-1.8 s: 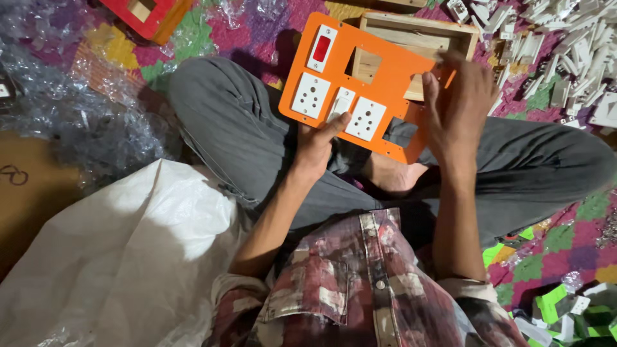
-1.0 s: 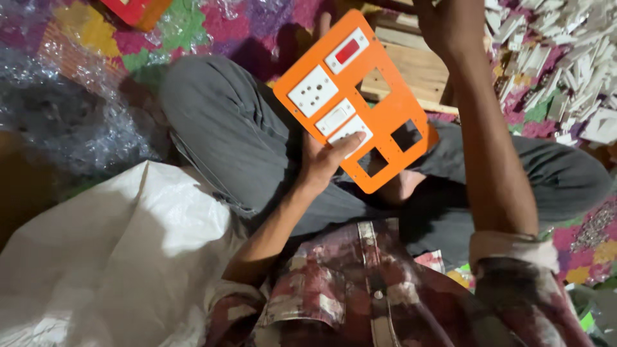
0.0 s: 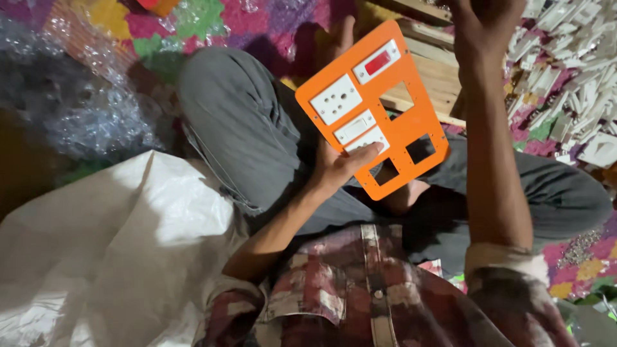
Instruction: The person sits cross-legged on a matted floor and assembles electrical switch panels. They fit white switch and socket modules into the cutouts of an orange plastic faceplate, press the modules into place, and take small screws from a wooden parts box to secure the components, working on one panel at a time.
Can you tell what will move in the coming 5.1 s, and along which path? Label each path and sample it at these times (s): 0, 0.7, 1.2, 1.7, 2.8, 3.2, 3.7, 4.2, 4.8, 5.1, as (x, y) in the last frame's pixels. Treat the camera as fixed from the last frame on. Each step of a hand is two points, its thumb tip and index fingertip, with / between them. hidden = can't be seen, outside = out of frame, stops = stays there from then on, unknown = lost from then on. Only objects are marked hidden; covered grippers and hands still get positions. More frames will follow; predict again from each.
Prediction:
orange switch faceplate with white modules: (372, 110) (370, 111) (370, 108) (374, 111) (400, 115) (427, 147) (428, 186) (351, 80) (352, 71) (360, 72)
left hand: (376, 147)/(372, 127) (377, 146)/(374, 127) (375, 146)/(373, 128) (378, 148)/(377, 130) (381, 169)/(384, 151) (388, 207)/(437, 173) (386, 215)/(433, 200) (321, 113)/(353, 98) (315, 108)/(351, 90) (312, 100)/(355, 87)
right hand: outside (395, 145)/(401, 138) (387, 146)/(397, 137) (380, 147)/(429, 85) (474, 132)/(452, 135) (502, 151)/(479, 152) (501, 157)/(470, 168) (461, 9)/outside outside outside

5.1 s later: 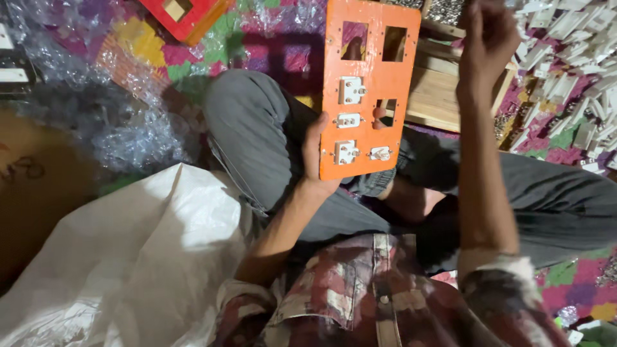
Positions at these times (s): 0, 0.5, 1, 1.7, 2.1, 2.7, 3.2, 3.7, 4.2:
orange switch faceplate with white modules: (367, 87) (391, 106) (396, 109) (399, 113) (400, 114) (399, 115) stops
left hand: (322, 114)/(363, 100) (350, 130)/(376, 120) (350, 130)/(377, 121) (347, 131)/(376, 119) (343, 131)/(380, 120) (339, 127)/(372, 117) (339, 131)/(374, 120) (342, 130)/(378, 120) (340, 129)/(381, 124)
right hand: (469, 9)/(469, 15) (403, 121)/(407, 111) (402, 120)/(405, 114) (393, 128)/(407, 126) (390, 138)/(412, 110) (388, 142)/(408, 133) (388, 142)/(403, 125) (387, 139)/(407, 127) (387, 140)/(402, 123)

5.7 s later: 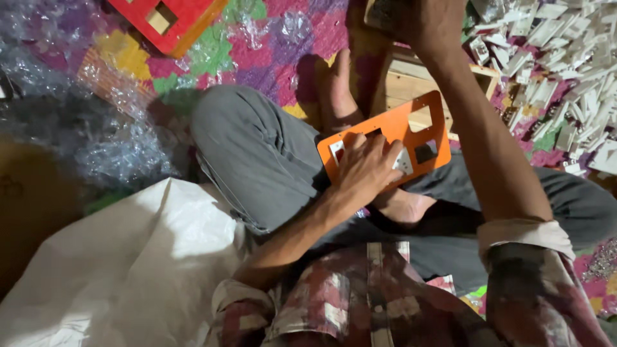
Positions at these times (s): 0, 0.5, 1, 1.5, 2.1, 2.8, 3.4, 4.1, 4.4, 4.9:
orange switch faceplate with white modules: (388, 145) (387, 144) (387, 140) (386, 141) (386, 144) (383, 140) (393, 141) (400, 192) (385, 150) (373, 140)
left hand: (400, 173)/(397, 142) (403, 166)/(397, 142) (400, 167)/(394, 145) (400, 166)/(393, 140) (398, 166)/(393, 142) (397, 163)/(390, 141) (404, 164)/(390, 147) (379, 170)/(390, 170) (320, 176)/(376, 164) (340, 188)/(375, 157)

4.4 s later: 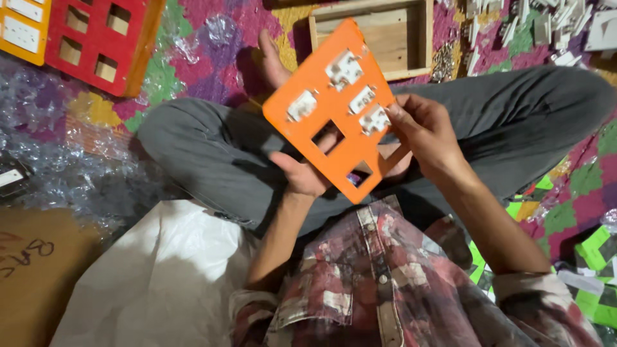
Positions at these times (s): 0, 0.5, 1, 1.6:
orange switch faceplate with white modules: (337, 111) (322, 105) (315, 105) (301, 105)
left hand: (285, 156)/(341, 128) (305, 161)/(336, 121) (298, 162)/(338, 129) (287, 163)/(334, 119)
right hand: (391, 107)/(382, 111) (375, 107)/(373, 109) (373, 107)/(375, 111) (351, 103)/(370, 111)

